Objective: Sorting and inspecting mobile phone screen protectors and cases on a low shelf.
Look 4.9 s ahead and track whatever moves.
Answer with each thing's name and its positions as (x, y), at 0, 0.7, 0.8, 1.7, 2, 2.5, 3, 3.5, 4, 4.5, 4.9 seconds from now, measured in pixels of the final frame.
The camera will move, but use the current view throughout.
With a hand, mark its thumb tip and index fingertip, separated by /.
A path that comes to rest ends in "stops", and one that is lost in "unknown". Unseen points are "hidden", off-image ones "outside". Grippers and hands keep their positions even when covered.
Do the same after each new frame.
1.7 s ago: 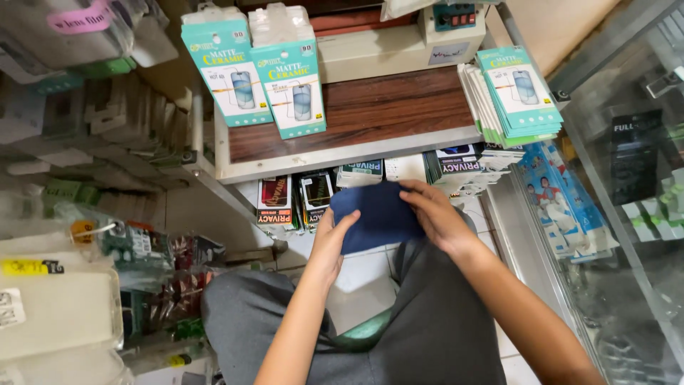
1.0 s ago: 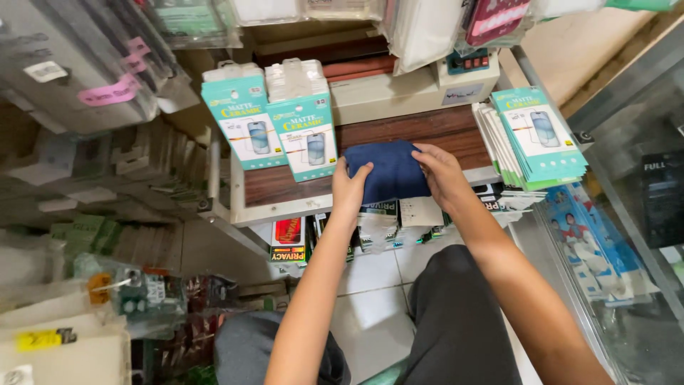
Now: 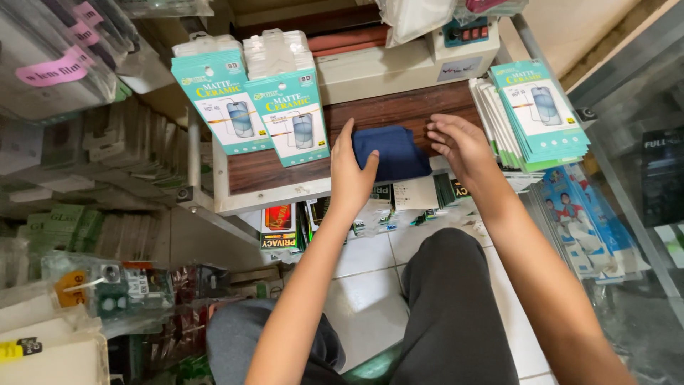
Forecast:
folded navy blue cloth: (390, 154) (371, 156) stops
stack of teal Matte Ceramic screen protector packs: (540, 110) (540, 110) (540, 110) (540, 110) (540, 110) (547, 105) (548, 104) (545, 110) (550, 116) (540, 132) (539, 134)
left hand: (375, 153)/(350, 119) (447, 155)/(433, 119) (457, 157)/(444, 119) (510, 161)/(495, 129) (510, 158)/(496, 132) (513, 148)/(497, 127) (526, 156)/(509, 132) (536, 166)/(518, 141) (539, 172)/(522, 153) (513, 170)/(504, 164) (512, 174)/(503, 165)
right hand: (443, 126)/(435, 118) (575, 118)/(563, 106) (591, 118)/(579, 108) (628, 137)/(619, 127) (610, 144)/(600, 136) (612, 141)/(594, 138) (611, 140)/(599, 134) (592, 151)/(584, 143) (580, 167)/(582, 154) (579, 178)/(577, 168) (578, 180)/(577, 172)

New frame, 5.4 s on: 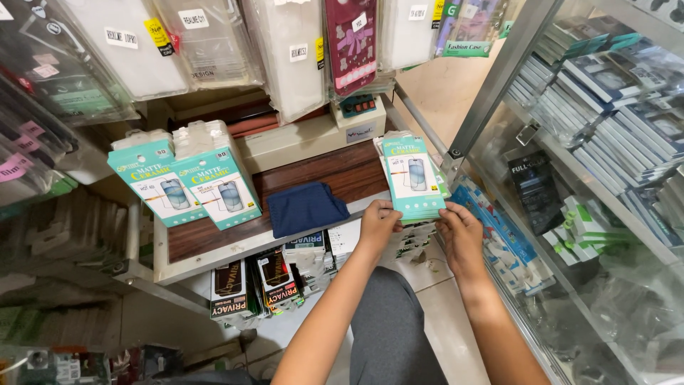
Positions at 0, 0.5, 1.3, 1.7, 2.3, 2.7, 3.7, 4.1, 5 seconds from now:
stack of teal Matte Ceramic screen protector packs: (413, 178) (413, 184) (342, 214) (313, 213) (310, 205) (310, 206) (309, 197) (307, 198) (304, 209)
left hand: (399, 212)/(396, 206) (396, 223)/(393, 216) (334, 261)/(329, 250) (307, 256)/(303, 247) (306, 242)/(303, 237) (306, 242)/(298, 236) (298, 204)/(283, 193) (302, 210)/(284, 198) (288, 228)/(274, 211)
right hand: (444, 211)/(442, 205) (445, 223)/(444, 215) (379, 255)/(379, 243) (350, 247)/(350, 236) (346, 230)/(345, 224) (352, 230)/(349, 224) (337, 197)/(336, 183) (327, 205)/(329, 189) (331, 227)/(332, 205)

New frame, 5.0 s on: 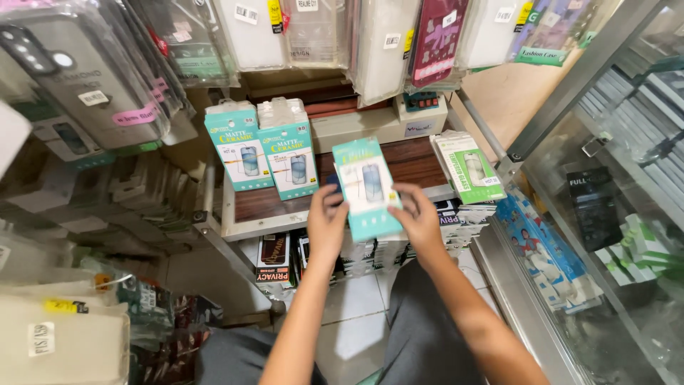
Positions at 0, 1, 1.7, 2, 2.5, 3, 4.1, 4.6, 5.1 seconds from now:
stack of teal Matte Ceramic screen protector packs: (367, 188) (333, 282) (334, 275) (329, 282) (333, 284) stops
left hand: (347, 205)/(335, 187) (311, 295)/(309, 283) (320, 290)/(313, 276) (319, 290)/(316, 283) (324, 292)/(320, 285) (331, 292)/(323, 286) (338, 299)/(336, 281) stops
right hand: (390, 209)/(393, 189) (361, 295)/(362, 276) (362, 285)/(362, 270) (360, 288)/(360, 274) (360, 284)/(360, 269) (358, 282)/(359, 266) (350, 287)/(349, 278) stops

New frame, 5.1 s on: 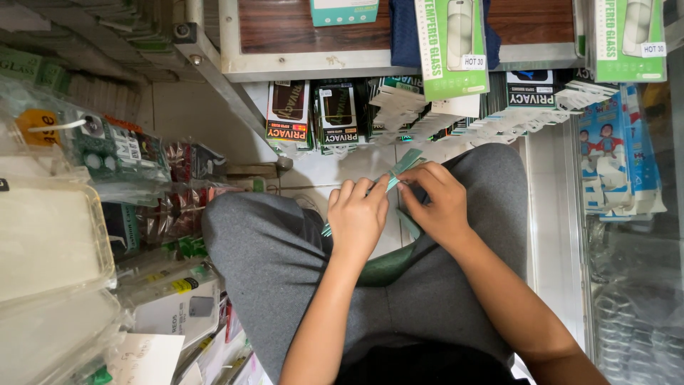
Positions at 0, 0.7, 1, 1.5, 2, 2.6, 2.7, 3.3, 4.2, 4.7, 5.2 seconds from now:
stack of teal Matte Ceramic screen protector packs: (384, 183) (384, 185) (384, 184) (389, 185) (388, 185) (388, 185) (389, 185) (384, 181) (397, 180) (409, 170) (408, 172)
left hand: (384, 196)/(387, 176) (385, 196)/(387, 176) (385, 197)/(387, 177) (387, 197)/(388, 178) (387, 194)/(386, 176) (383, 188)/(376, 170) (383, 188)/(375, 170) (373, 184)/(367, 169) (391, 193)/(385, 176) (397, 194)/(393, 176) (398, 194)/(395, 177)
right hand: (401, 184)/(403, 176) (402, 183)/(406, 179) (403, 183)/(406, 179) (401, 182)/(405, 177) (404, 184)/(407, 178) (402, 183)/(409, 174) (402, 184)/(409, 172) (407, 181)/(415, 167) (437, 167)/(446, 150) (442, 170)/(461, 140) (439, 179)/(507, 126)

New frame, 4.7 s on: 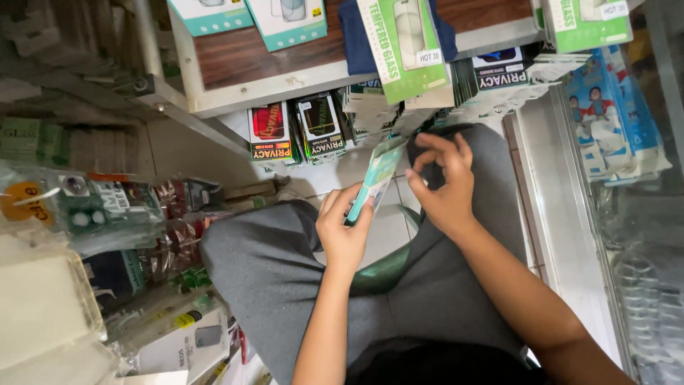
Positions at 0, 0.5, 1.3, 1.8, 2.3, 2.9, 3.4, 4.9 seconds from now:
right hand: (411, 173)/(422, 142) (410, 182)/(462, 123) (400, 179)/(462, 121) (398, 177)/(462, 121) (395, 180)/(460, 123) (396, 179)/(467, 124) (394, 179)/(459, 122) (396, 179)/(446, 125)

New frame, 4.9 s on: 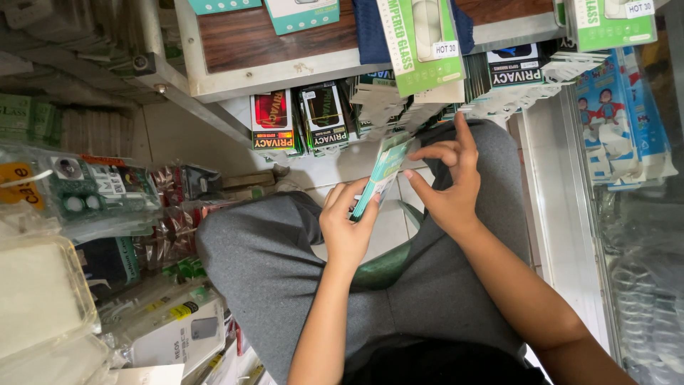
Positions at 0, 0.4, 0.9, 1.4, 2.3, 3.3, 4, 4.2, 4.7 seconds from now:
right hand: (405, 171)/(462, 116) (407, 169)/(464, 116) (407, 168)/(457, 116) (408, 169)/(446, 122) (409, 170)/(442, 124) stops

